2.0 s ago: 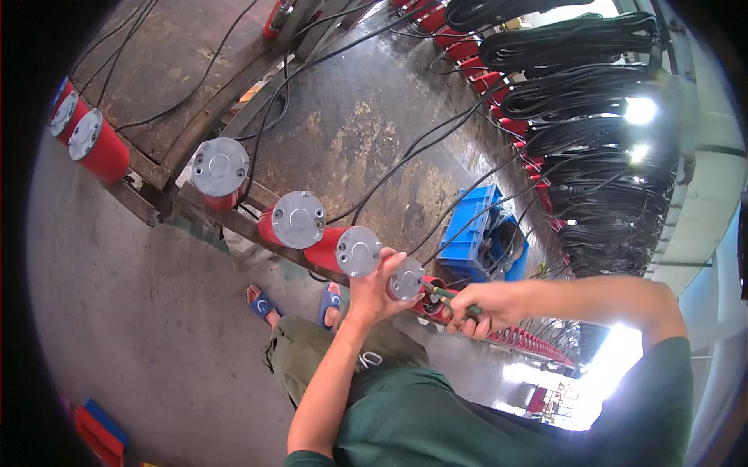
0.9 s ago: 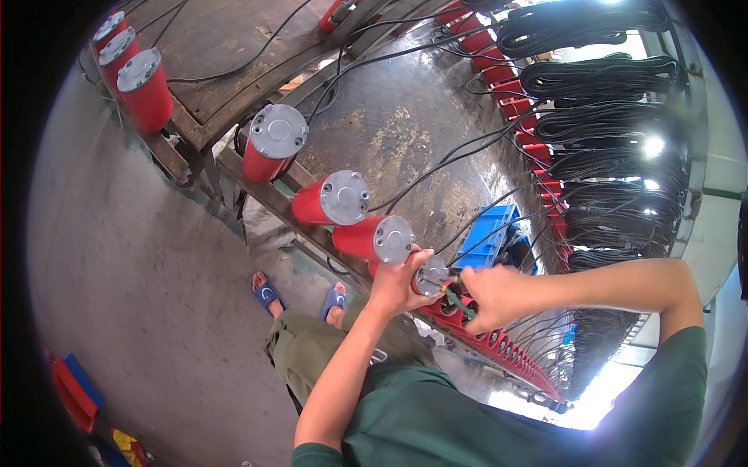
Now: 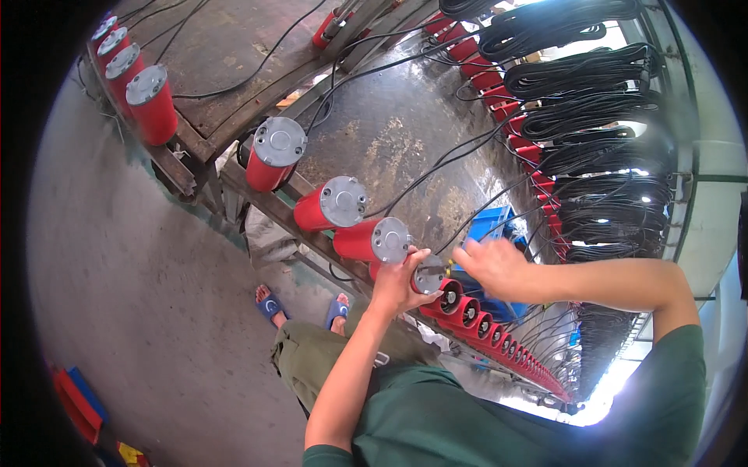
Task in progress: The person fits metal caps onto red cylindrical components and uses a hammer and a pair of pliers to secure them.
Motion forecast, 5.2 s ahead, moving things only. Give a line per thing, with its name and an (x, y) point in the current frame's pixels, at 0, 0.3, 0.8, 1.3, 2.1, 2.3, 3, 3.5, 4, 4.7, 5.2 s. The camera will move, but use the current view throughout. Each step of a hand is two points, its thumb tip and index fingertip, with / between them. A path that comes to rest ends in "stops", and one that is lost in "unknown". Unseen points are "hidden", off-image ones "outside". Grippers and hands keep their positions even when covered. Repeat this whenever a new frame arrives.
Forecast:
green-handled pliers: (453, 270) (466, 300) (524, 287) (511, 294) stops
round silver metal cap: hidden hidden hidden hidden hidden hidden (523, 300) (499, 298) (532, 304) (522, 286) (481, 318)
left hand: (435, 293)/(427, 251) (430, 294)/(423, 252) (633, 411)/(604, 430) (635, 389)/(624, 398) (648, 390)/(637, 395) (581, 317)/(578, 323) (524, 281)/(519, 291) (493, 313)/(507, 291) (533, 287)/(532, 289) (524, 302)/(519, 263) (483, 326)/(472, 293)
right hand: (475, 279)/(466, 260) (472, 307)/(452, 317) (516, 286)/(513, 293) (490, 263)/(489, 259) (477, 241)/(473, 242) (494, 244)/(493, 246) (535, 301)/(534, 300) (553, 305)/(552, 303) (542, 300)/(541, 296) (517, 293)/(514, 290) (508, 262)/(509, 260)

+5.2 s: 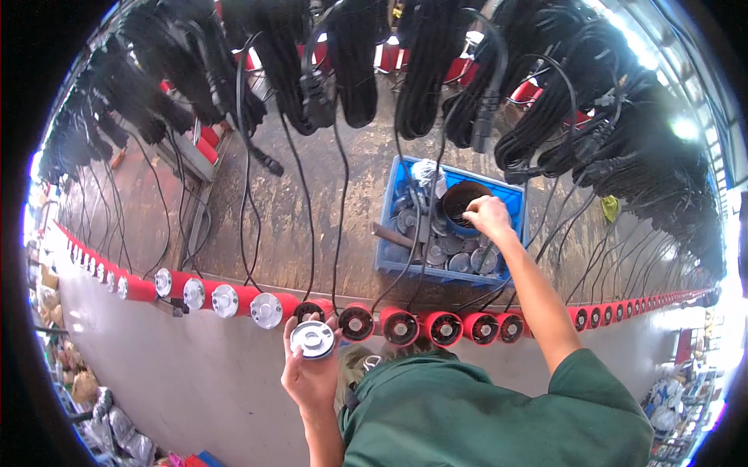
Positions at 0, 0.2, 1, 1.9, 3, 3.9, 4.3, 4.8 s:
round silver metal cap: (312, 340) (283, 367) (274, 369) (290, 377) (317, 318) stops
left hand: (295, 351)/(293, 317) (270, 374)/(264, 349) (263, 371)/(260, 349) (278, 378)/(272, 357) (334, 338)/(287, 319) (336, 332)/(290, 316) (334, 330)/(290, 316) (334, 331)/(296, 318)
right hand: (465, 215)/(469, 211) (471, 225)/(473, 225) (322, 328)/(309, 312) (319, 327)/(306, 313) (327, 307)/(328, 297) (334, 304)/(328, 297) (336, 310)/(329, 301) (337, 312)/(329, 302)

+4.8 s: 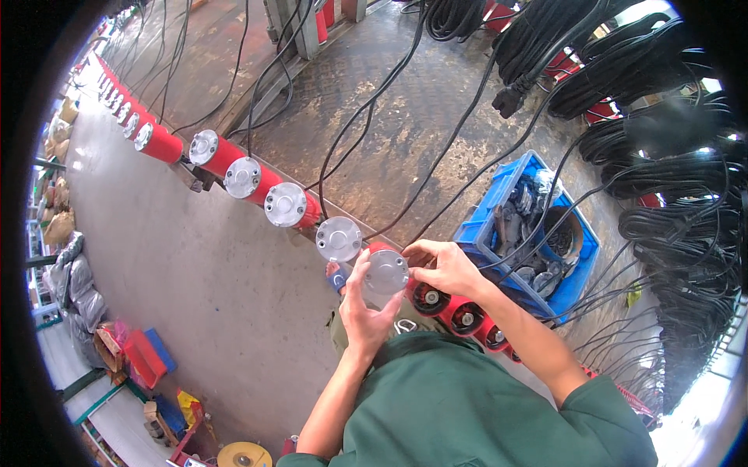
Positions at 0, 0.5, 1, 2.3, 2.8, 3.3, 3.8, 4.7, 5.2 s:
left hand: (399, 291)/(368, 261) (397, 293)/(378, 264) (397, 290)/(383, 266) (404, 282)/(371, 250) (407, 280)/(373, 250) (411, 280)/(372, 246) (413, 278)/(372, 239) stops
right hand: (411, 272)/(404, 256) (409, 272)/(403, 256) (412, 268)/(405, 256) (429, 318)/(440, 316) (428, 307)/(443, 303) (430, 302)/(445, 298) (429, 311)/(440, 307) (430, 307)/(443, 302) (435, 312)/(446, 310)

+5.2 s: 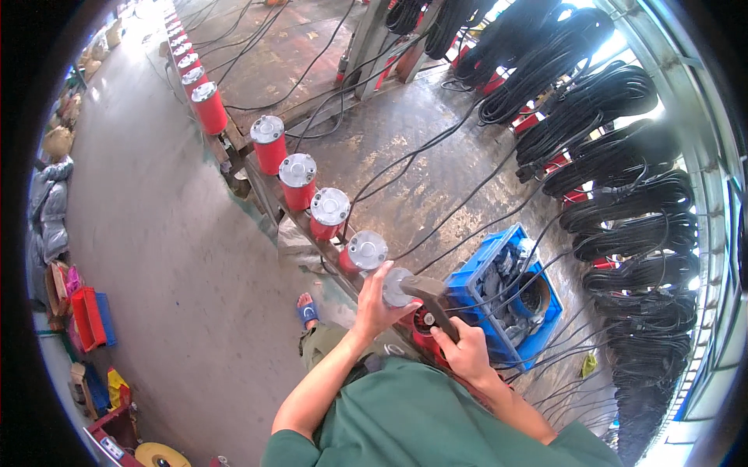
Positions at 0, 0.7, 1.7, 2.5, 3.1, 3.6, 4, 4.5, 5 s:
hammer with dark handle: (435, 309) (426, 313) (453, 305) (431, 314) (437, 304) (442, 304) (427, 299) (462, 341) (481, 349)
round silver metal cap: (399, 287) (401, 286) (400, 287) (404, 285) (399, 285) (396, 287) (396, 288) (388, 285) (381, 281)
left hand: (414, 303)/(389, 261) (413, 304)/(391, 262) (416, 299)/(392, 265) (418, 300)/(391, 264) (420, 301)/(391, 267) (413, 299)/(387, 265) (408, 303)/(389, 265) (392, 303)/(394, 261) (383, 295)/(387, 260)
right hand: (433, 329)/(439, 331) (424, 327)/(433, 328) (441, 325)/(436, 337) (423, 328)/(431, 331) (436, 326)/(438, 338) (438, 326)/(437, 338) (428, 321)/(428, 335) (456, 354)/(459, 363) (478, 365)/(474, 377)

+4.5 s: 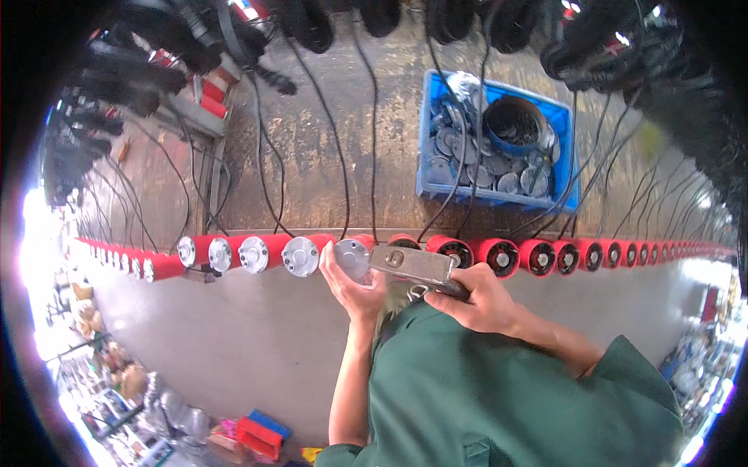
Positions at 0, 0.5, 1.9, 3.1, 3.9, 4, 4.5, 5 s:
hammer with dark handle: (430, 276) (472, 258) (392, 256) (369, 282) (486, 167) (475, 170) (489, 180) (489, 180)
round silver metal cap: (349, 260) (348, 261) (365, 256) (350, 258) stops
left hand: (371, 267)/(332, 241) (358, 267)/(327, 246) (397, 255)/(348, 234) (380, 259)/(338, 241) (351, 280)/(334, 246) (350, 281)/(334, 248) (356, 276)/(323, 248) (372, 298)/(364, 294)
right hand: (428, 299)/(448, 298) (473, 285)/(488, 291) (394, 278)/(408, 271) (384, 297)/(401, 290) (502, 186)/(508, 182) (493, 187)/(497, 180) (522, 175)/(528, 171) (522, 142)/(529, 145)

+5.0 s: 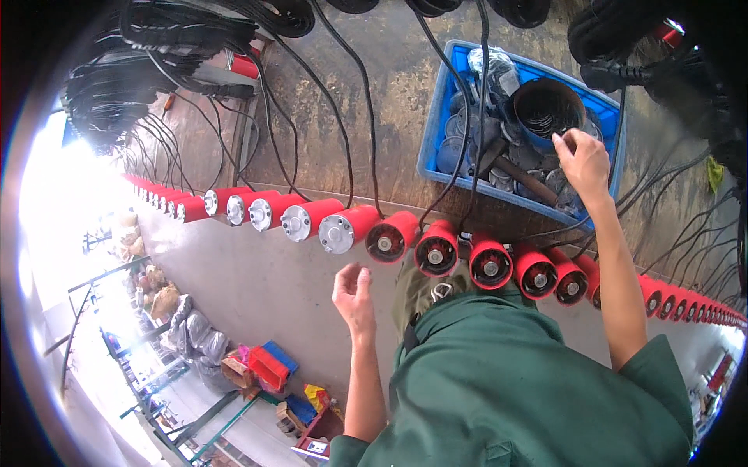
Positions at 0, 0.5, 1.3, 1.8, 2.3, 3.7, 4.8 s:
green-handled pliers: hidden hidden (590, 170) (323, 234) (300, 239) (315, 242) (317, 229)
round silver metal cap: (335, 233) (335, 233) (335, 233) (341, 233) (342, 230) (350, 229) (342, 231)
left hand: (362, 270)/(357, 264) (350, 263)/(351, 259) (364, 255)/(330, 236) (392, 233)/(342, 208) (391, 231)/(348, 205) (397, 230)/(355, 201) (391, 229)/(347, 205)
right hand: (556, 136)/(565, 141) (552, 178)/(585, 180) (577, 164)/(589, 153) (403, 225)/(358, 200) (363, 207)/(340, 204) (379, 267)/(382, 248) (380, 182)/(359, 181)

